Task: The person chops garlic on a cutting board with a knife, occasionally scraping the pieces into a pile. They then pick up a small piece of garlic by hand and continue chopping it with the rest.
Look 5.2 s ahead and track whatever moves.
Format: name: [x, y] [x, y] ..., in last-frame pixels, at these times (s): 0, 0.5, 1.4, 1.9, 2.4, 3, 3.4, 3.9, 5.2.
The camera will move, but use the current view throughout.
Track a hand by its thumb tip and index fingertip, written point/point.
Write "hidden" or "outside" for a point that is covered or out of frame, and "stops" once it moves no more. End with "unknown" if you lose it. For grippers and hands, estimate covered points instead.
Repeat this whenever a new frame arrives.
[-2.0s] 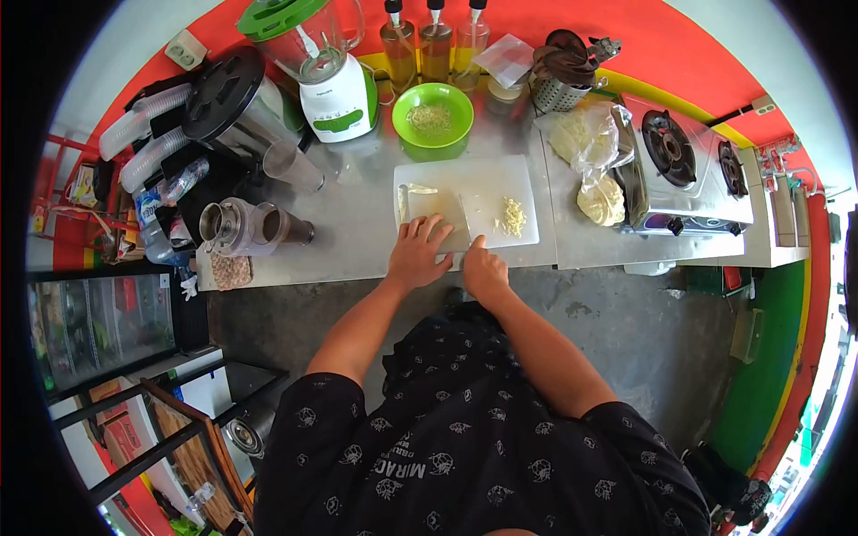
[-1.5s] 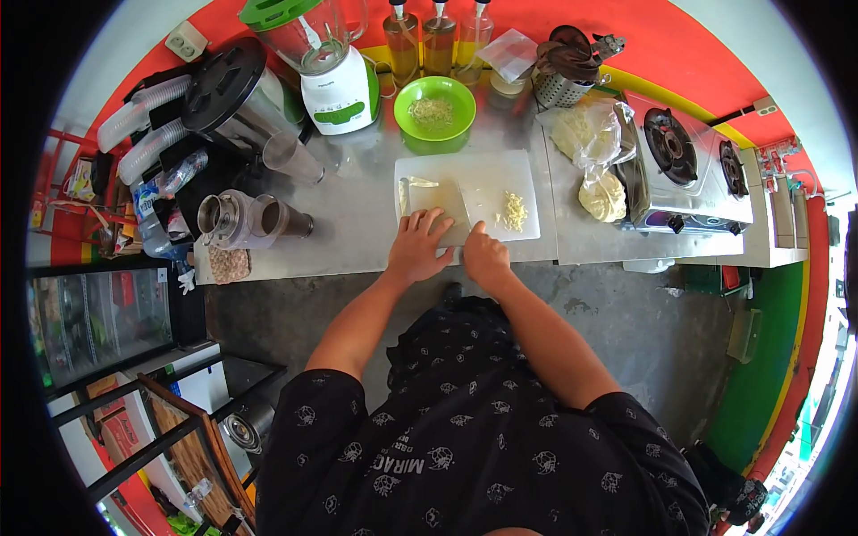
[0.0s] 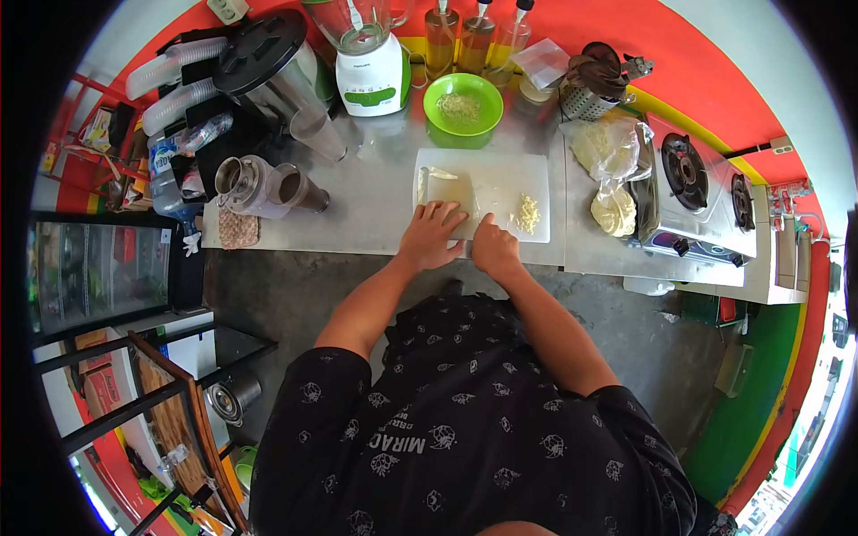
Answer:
right hand: [479, 239]/[489, 227] [480, 248]/[490, 235] [478, 243]/[488, 232] [469, 243]/[484, 232] [473, 247]/[487, 236] [469, 242]/[485, 230] [473, 244]/[485, 232] [490, 252]/[497, 239] [488, 254]/[498, 237]

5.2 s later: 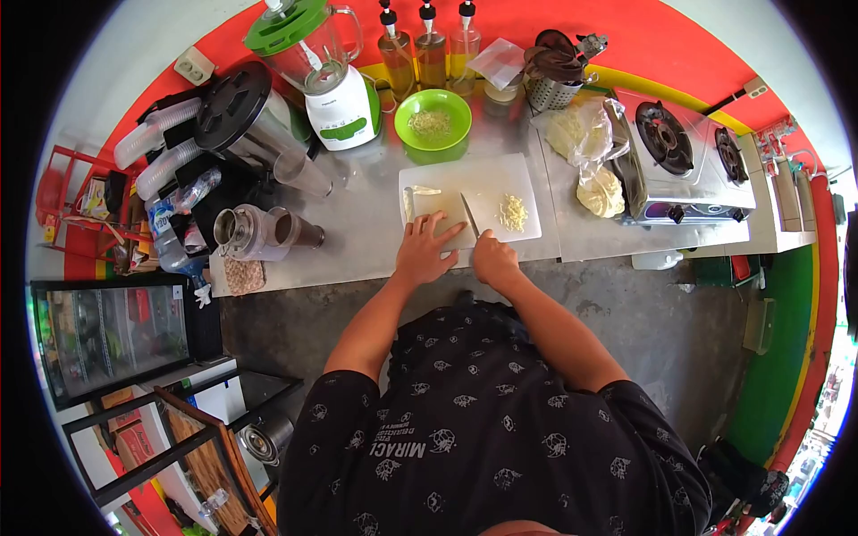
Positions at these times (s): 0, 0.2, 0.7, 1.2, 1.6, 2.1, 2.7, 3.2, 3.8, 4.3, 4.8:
kitchen knife: [472, 220] [471, 219] [468, 215] [468, 221] [464, 210] [496, 206] [490, 224] [480, 232] [479, 227] [436, 238] [483, 219]
long pale garlic strip: [408, 204] [408, 204] [408, 204] [408, 204] [408, 204] [411, 221] [409, 226] [399, 249] [392, 244] [396, 238] [396, 233]
left hand: [455, 248]/[464, 222] [454, 248]/[464, 221] [455, 248]/[463, 221] [454, 249]/[463, 222] [454, 249]/[456, 222] [416, 222]/[410, 211] [411, 229]/[408, 218] [396, 256]/[394, 254] [397, 250]/[391, 241] [405, 245]/[401, 244] [400, 238]/[400, 238]
right hand: [483, 259]/[490, 241] [480, 255]/[487, 238] [482, 253]/[486, 236] [477, 260]/[485, 241] [475, 245]/[481, 233] [513, 238]/[519, 226] [515, 248]/[521, 240] [491, 262]/[502, 251] [473, 252]/[484, 249] [439, 269]/[450, 261] [483, 248]/[492, 245]

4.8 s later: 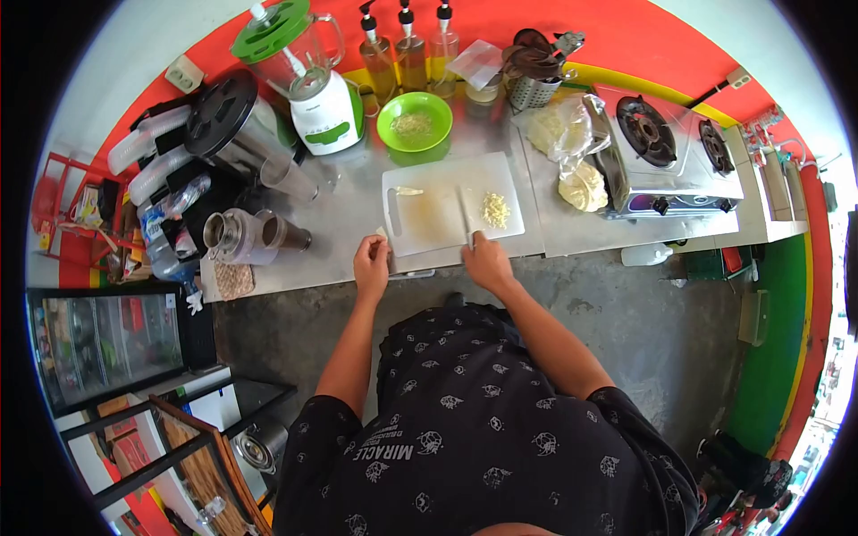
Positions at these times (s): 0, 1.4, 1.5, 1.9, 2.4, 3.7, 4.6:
kitchen knife: [465, 217] [432, 216] [443, 214] [462, 218] [484, 221] [470, 225] [469, 224]
long pale garlic strip: [381, 234] [427, 237] [433, 237] [443, 224] [447, 223] [455, 223] [455, 224]
left hand: [384, 239]/[384, 238] [431, 248]/[433, 231] [429, 249]/[433, 233] [438, 243]/[442, 224] [440, 244]/[443, 221] [453, 249]/[462, 222] [451, 248]/[460, 222]
right hand: [465, 246]/[475, 242] [436, 244]/[449, 239] [444, 244]/[457, 241] [468, 243]/[479, 243] [481, 249]/[492, 250] [478, 256]/[486, 249] [479, 254]/[485, 246]

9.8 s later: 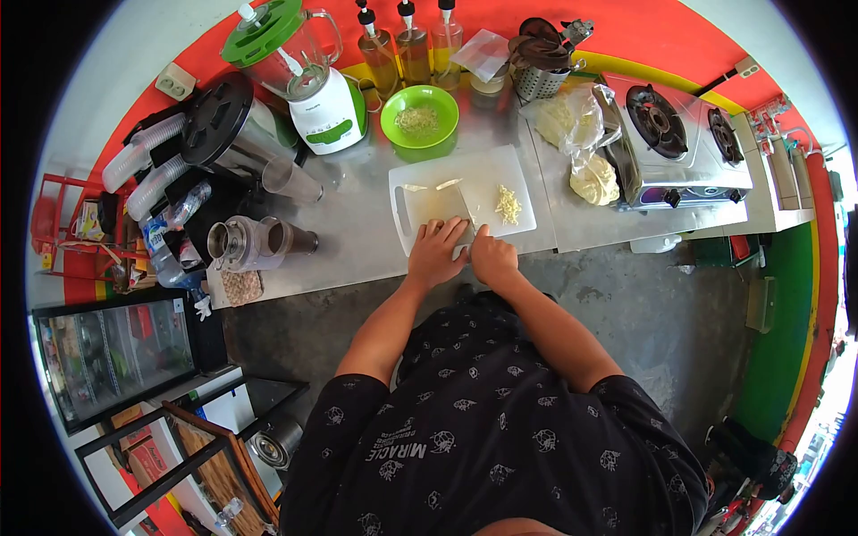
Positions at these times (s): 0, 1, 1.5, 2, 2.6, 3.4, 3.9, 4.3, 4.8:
kitchen knife: [469, 213] [469, 217] [491, 210] [495, 204] [483, 217] [469, 222] stops
right hand: [470, 250]/[486, 237] [471, 253]/[485, 239] [501, 245]/[506, 233] [511, 236]/[514, 229] [489, 249]/[498, 241] [477, 255]/[487, 241] stops

